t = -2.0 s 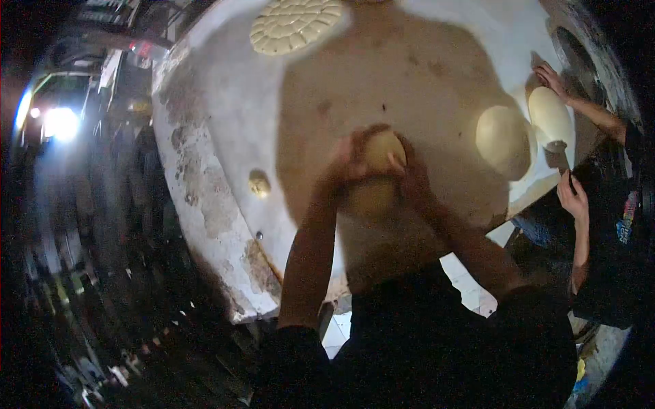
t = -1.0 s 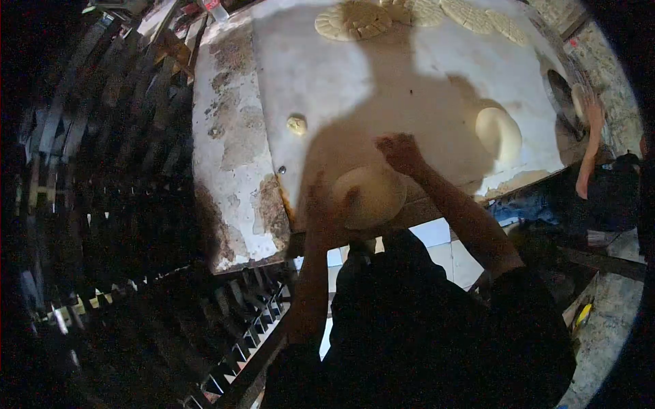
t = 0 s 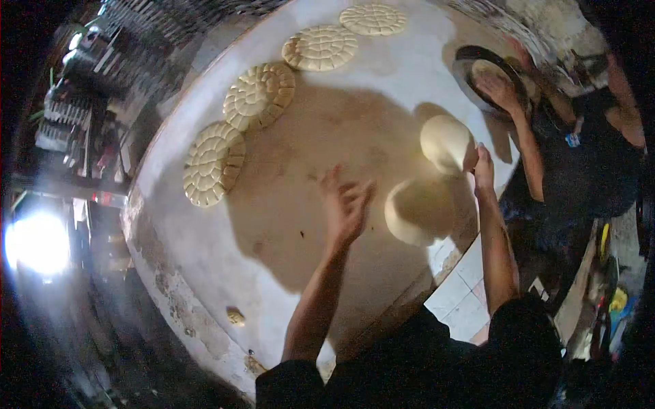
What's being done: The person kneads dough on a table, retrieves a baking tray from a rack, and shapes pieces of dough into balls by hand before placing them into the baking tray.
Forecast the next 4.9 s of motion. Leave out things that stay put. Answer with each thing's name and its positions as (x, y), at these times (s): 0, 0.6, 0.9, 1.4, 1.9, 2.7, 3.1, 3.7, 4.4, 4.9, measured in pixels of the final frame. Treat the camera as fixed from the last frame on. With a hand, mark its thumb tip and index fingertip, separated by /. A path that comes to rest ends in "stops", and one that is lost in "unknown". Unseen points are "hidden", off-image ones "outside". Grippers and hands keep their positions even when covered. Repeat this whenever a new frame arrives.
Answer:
metal baking tray: hidden hidden hidden hidden hidden (227, 377) (231, 376) (229, 379) (211, 354) (208, 356)
left hand: (367, 186)/(339, 166) outside outside unknown
right hand: (477, 145)/(485, 148) (237, 308)/(224, 291) unknown

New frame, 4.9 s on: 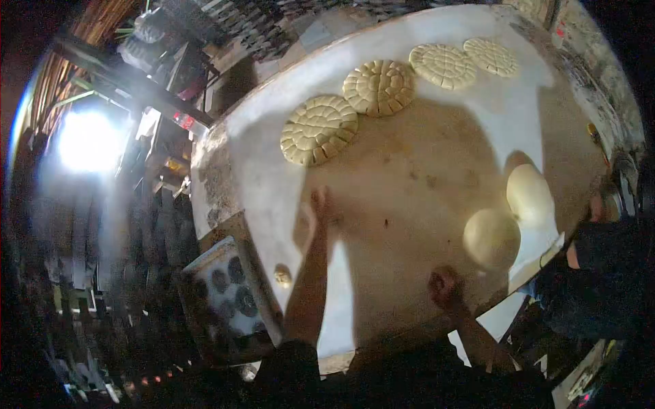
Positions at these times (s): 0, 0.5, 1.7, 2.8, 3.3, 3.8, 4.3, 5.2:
rough lump of spare dough: (283, 276) (283, 276) (283, 276) (283, 276) (279, 280) (355, 305) (391, 254) (304, 272)
small dough ball: hidden (303, 186) (355, 298) (347, 337) (350, 333) (355, 327) (361, 319) (352, 317)
small dough ball: hidden hidden (406, 287) (399, 264) hidden hidden hidden (412, 296)
left hand: (326, 190)/(326, 188) (307, 176)/(295, 189) (374, 299)/(364, 292) (360, 334)/(359, 328) (273, 351)/(268, 340) (347, 326)/(347, 317) (378, 323)/(378, 317) (366, 314)/(362, 309)
right hand: (431, 276)/(436, 274) (433, 268)/(437, 269) (393, 286)/(402, 279) (376, 271)/(384, 267) (274, 292)/(278, 284) (346, 323)/(349, 312) (388, 267)/(390, 263) (402, 302)/(404, 295)

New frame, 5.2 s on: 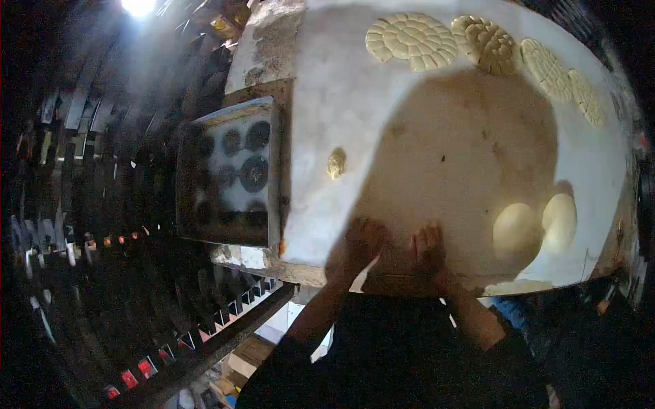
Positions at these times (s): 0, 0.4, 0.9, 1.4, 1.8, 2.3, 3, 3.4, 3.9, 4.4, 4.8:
small dough ball: (366, 235) (355, 211) (238, 226) (242, 226) (244, 226) stops
small dough ball: (424, 243) (442, 208) (335, 234) (305, 229) (285, 225) (263, 221) stops
small dough ball: hidden hidden hidden hidden (400, 64) (406, 111) (309, 236) (356, 206) (362, 204) (344, 206) (293, 246)
small dough ball: hidden hidden hidden hidden hidden hidden (421, 241) (448, 222) (440, 199) (432, 190) hidden
left hand: (381, 239)/(379, 231) (370, 212)/(369, 203) (243, 232)/(236, 216) (252, 210)/(240, 197) (417, 67)/(401, 58) (413, 109)/(403, 106) (322, 236)/(322, 231) (377, 213)/(371, 201) (378, 205)/(374, 200) (357, 200)/(357, 192) (300, 249)/(306, 239)
right hand: (417, 244)/(421, 238) (429, 203)/(435, 197) (304, 245)/(307, 231) (347, 230)/(351, 225) (456, 240)/(460, 243) (457, 234)/(463, 235) (428, 244)/(430, 239) (436, 218)/(446, 214) (432, 191)/(438, 187) (422, 177)/(431, 175) (327, 172)/(342, 161)

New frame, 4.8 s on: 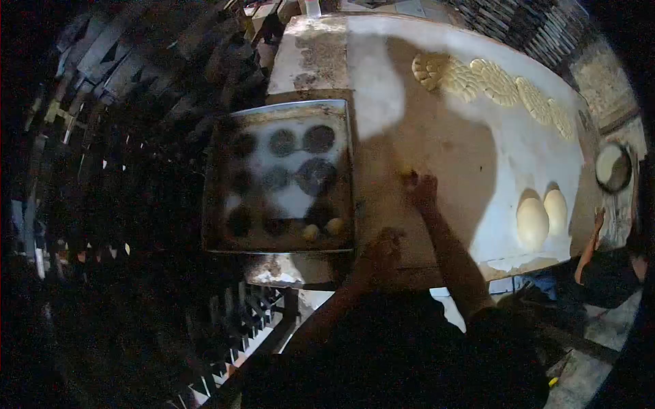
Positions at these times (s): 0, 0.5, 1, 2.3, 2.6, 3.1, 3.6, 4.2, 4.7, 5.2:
small dough ball: (387, 243) (396, 204) (445, 193) hidden hidden hidden hidden hidden (423, 309) (412, 223)
small dough ball: hidden hidden hidden (468, 384) (469, 408) hidden hidden (497, 373) (456, 272) hidden
left hand: (398, 244)/(400, 235) (394, 214)/(390, 205) (454, 194)/(441, 193) (453, 255)/(452, 241) (496, 360)/(503, 351) (453, 346)/(449, 336) (475, 349)/(468, 342) (400, 346)/(390, 341) (434, 311)/(430, 306) (421, 204)/(405, 195)
right hand: (401, 176)/(417, 165) (412, 201)/(409, 199) (470, 195)/(470, 183) (481, 380)/(495, 370) (480, 406)/(487, 404) (530, 397)/(537, 399) (531, 400)/(536, 400) (504, 371)/(505, 369) (448, 273)/(450, 265) (410, 175)/(402, 171)

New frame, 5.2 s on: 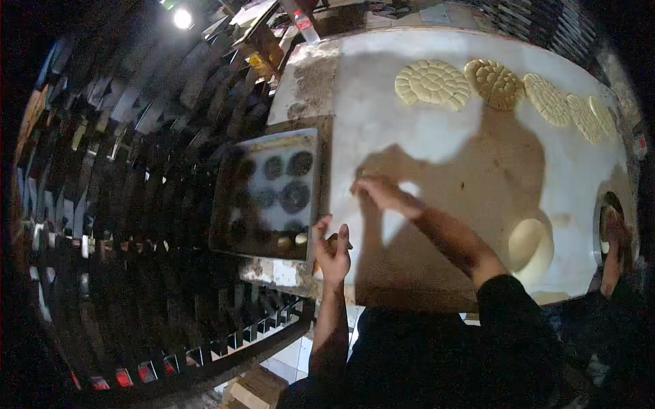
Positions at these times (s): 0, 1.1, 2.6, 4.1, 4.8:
rough lump of spare dough: (357, 188) (387, 199) stops
small dough ball: (334, 243) (397, 261) (396, 261) (279, 223) hidden
small dough ball: hidden hidden (439, 267) (300, 223) hidden
left hand: (342, 226)/(330, 218) (395, 270)/(391, 252) (402, 264)/(400, 255) (289, 232)/(285, 214) (406, 88)/(395, 93)
right hand: (364, 196)/(357, 192) (396, 266)/(398, 257) (445, 259)/(450, 250) (287, 225)/(285, 219) (477, 244)/(479, 251)

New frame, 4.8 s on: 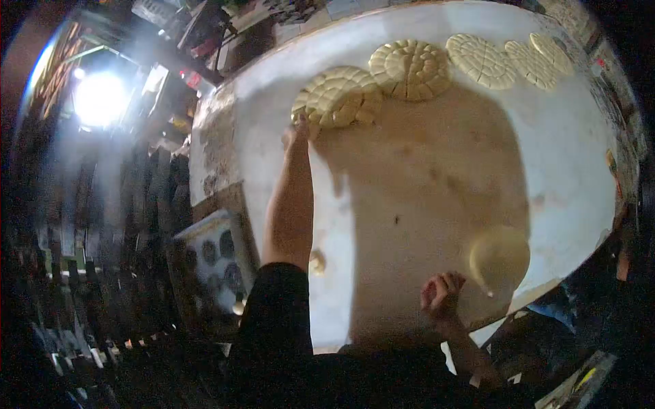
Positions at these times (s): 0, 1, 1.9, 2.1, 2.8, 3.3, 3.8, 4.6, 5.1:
small dough ball: (301, 122) (308, 322) (295, 338) (305, 320) (341, 298) (344, 302) (237, 284) (235, 290) (235, 290)
small dough ball: hidden (357, 326) (431, 295) (440, 297) (392, 285) (392, 278) (251, 314) (243, 284) (243, 284)
left hand: (304, 120)/(296, 129) (311, 324)/(303, 314) (308, 331)/(305, 325) (327, 318)/(315, 305) (350, 299)/(346, 291) (340, 304)/(335, 296) (242, 292)/(239, 280) (358, 136)/(348, 136) (370, 137)/(354, 136)
right hand: (426, 286)/(433, 289) (347, 326)/(354, 323) (415, 294)/(417, 286) (425, 301)/(426, 292) (380, 286)/(383, 276) (377, 274)/(384, 269) (234, 315)/(230, 298) (422, 290)/(426, 291) (431, 286)/(434, 285)

